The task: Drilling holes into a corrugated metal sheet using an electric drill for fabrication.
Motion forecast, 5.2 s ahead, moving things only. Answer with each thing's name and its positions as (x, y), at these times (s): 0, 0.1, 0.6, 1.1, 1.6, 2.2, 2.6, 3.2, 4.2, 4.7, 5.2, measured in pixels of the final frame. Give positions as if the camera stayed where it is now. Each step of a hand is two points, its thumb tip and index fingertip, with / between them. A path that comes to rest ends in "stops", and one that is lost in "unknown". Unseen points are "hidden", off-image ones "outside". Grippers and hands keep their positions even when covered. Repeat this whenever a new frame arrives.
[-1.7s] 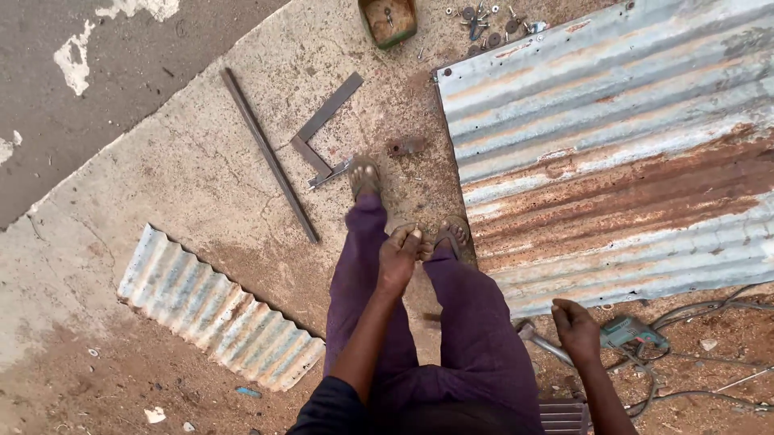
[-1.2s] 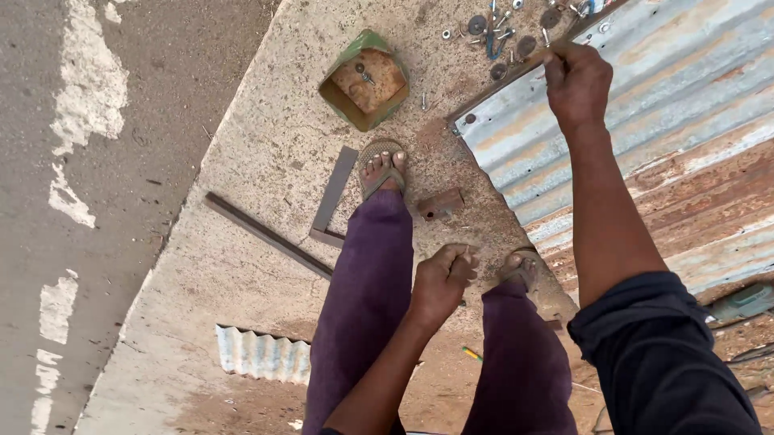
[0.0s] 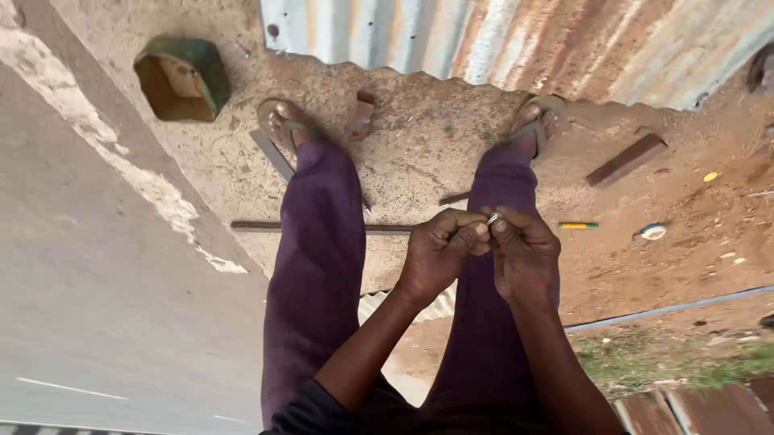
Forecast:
small silver screw: (493, 219) (557, 233) outside hidden hidden outside outside outside outside outside outside
left hand: (479, 223)/(486, 219) (544, 243)/(547, 237) outside outside outside outside outside outside outside outside outside
right hand: (498, 222)/(500, 209) (548, 243)/(553, 229) outside outside outside outside outside outside outside outside outside

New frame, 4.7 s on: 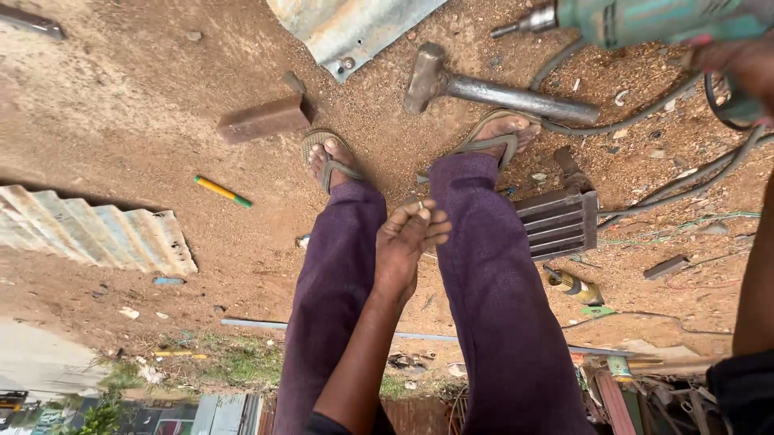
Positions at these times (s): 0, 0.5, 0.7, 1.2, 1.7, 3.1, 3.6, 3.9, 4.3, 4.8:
teal corded electric drill: (665, 19) (550, 333) (552, 335) (525, 275) (507, 159) (518, 122) (514, 111) (510, 107) (512, 100) (511, 95)
small silver screw: (421, 207) (422, 150) (439, 157) (449, 115) (476, 28) (484, 33) (484, 24) (481, 20) (488, 16) (484, 7)
left hand: (424, 211)/(433, 206) (413, 167)/(437, 161) (428, 166)/(452, 163) (445, 118)/(468, 118) (468, 15)/(496, 20) (516, 136)/(468, 115) (534, 147)/(475, 103) (539, 146)/(469, 100) (544, 143)/(477, 95) (548, 138)/(474, 89)
right hand: (684, 60)/(718, 59) (566, 375)/(625, 378) (560, 370)/(622, 385) (529, 328)/(581, 330) (490, 240)/(524, 209) (488, 215)/(515, 195) (470, 214)/(506, 184) (474, 210)/(511, 190) (473, 208)/(511, 183) (481, 204)/(518, 186)

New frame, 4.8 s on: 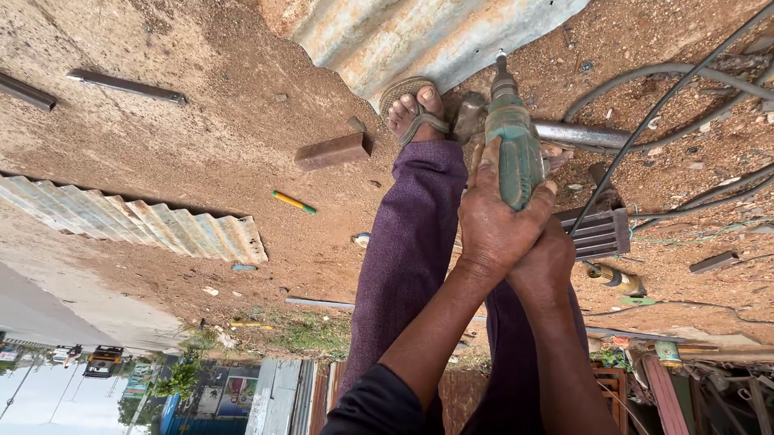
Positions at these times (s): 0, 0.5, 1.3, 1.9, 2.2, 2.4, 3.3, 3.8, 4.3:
teal corded electric drill: (514, 153) (517, 156) (589, 258) (554, 292) (565, 284) (569, 283) (597, 284) outside (726, 209)
small silver screw: (501, 53) (508, 69) (463, 80) stops
left hand: (547, 189)/(485, 140) (545, 184)/(491, 141) (530, 237)/(531, 225) (447, 268)/(454, 259) (464, 287)/(460, 272) (492, 204)/(488, 193) (507, 145)/(481, 120) (478, 217)/(465, 209) (764, 33)/(767, 20)
right hand: (491, 232)/(526, 217) (492, 230)/(528, 213) (569, 328)/(594, 320) (528, 341)/(536, 316) (537, 329)/(542, 310) (540, 333)/(544, 312) (563, 335)/(565, 312) (736, 410)/(720, 355) (712, 261)/(692, 244)

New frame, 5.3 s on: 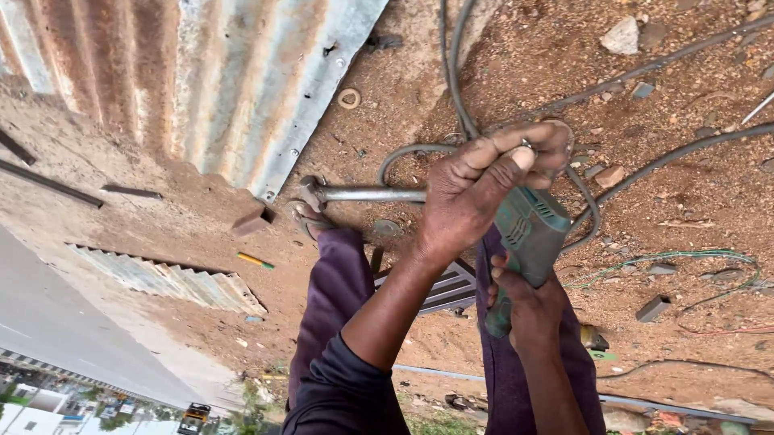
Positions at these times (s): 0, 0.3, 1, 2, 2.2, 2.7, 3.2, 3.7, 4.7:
teal corded electric drill: (528, 227) (516, 227) (322, 308) (284, 309) (286, 310) (292, 309) (292, 310) (290, 313) (289, 323)
small silver screw: (527, 144) (428, 173) (128, 277) (42, 315) (39, 314) (57, 310) (53, 314) (67, 302) (161, 280)
left hand: (519, 156)/(540, 136) (449, 184)/(459, 170) (181, 269)/(180, 258) (98, 302)/(102, 294) (98, 303)/(98, 293) (111, 298)/(115, 288) (106, 301)/(111, 292) (112, 290)/(120, 277) (185, 268)/(197, 264)
right hand: (498, 273)/(509, 255) (487, 277)/(501, 257) (319, 376)/(325, 332) (283, 366)/(289, 330) (284, 367)/(290, 332) (291, 367)/(296, 333) (291, 367)/(296, 335) (290, 372)/(294, 338) (292, 388)/(290, 355)

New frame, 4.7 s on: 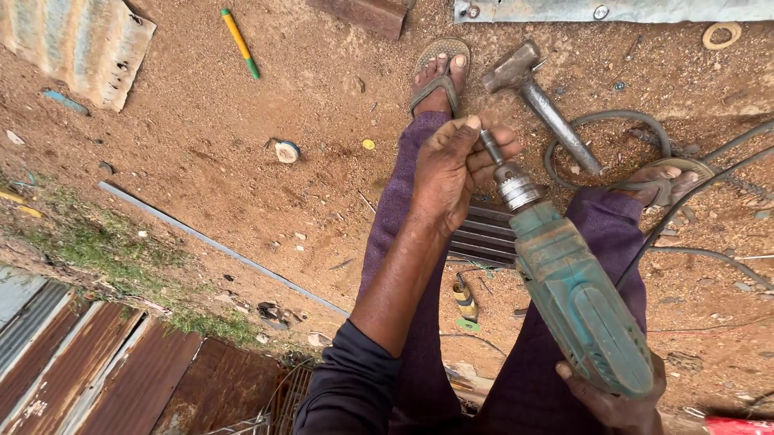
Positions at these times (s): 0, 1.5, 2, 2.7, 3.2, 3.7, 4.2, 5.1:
teal corded electric drill: (574, 290) (142, 124) outside hidden hidden hidden hidden hidden
left hand: (470, 121)/(488, 130) outside outside unknown
right hand: (560, 368)/(587, 334) (189, 187)/(179, 99) outside unknown

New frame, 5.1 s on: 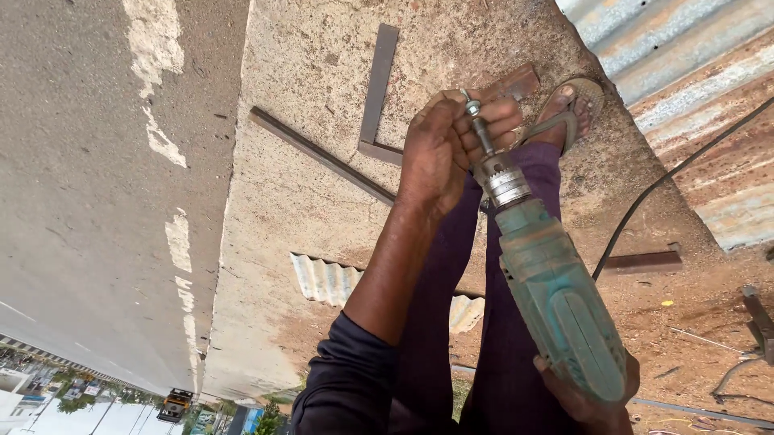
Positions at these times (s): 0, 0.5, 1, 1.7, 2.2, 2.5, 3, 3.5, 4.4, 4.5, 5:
teal corded electric drill: (554, 296) (522, 349) (586, 367) (747, 402) outside outside outside outside outside stops
small silver screw: (469, 101) (478, 176) (627, 215) outside outside outside outside outside outside stops
left hand: (444, 101)/(475, 101) (464, 174)/(488, 174) (622, 216)/(631, 222) outside outside/(769, 253) outside outside outside/(772, 219) outside/(770, 197) outside/(772, 200) outside
right hand: (538, 359)/(559, 338) (517, 401)/(547, 375) (588, 424)/(623, 391) outside/(752, 430) outside outside outside outside outside outside outside

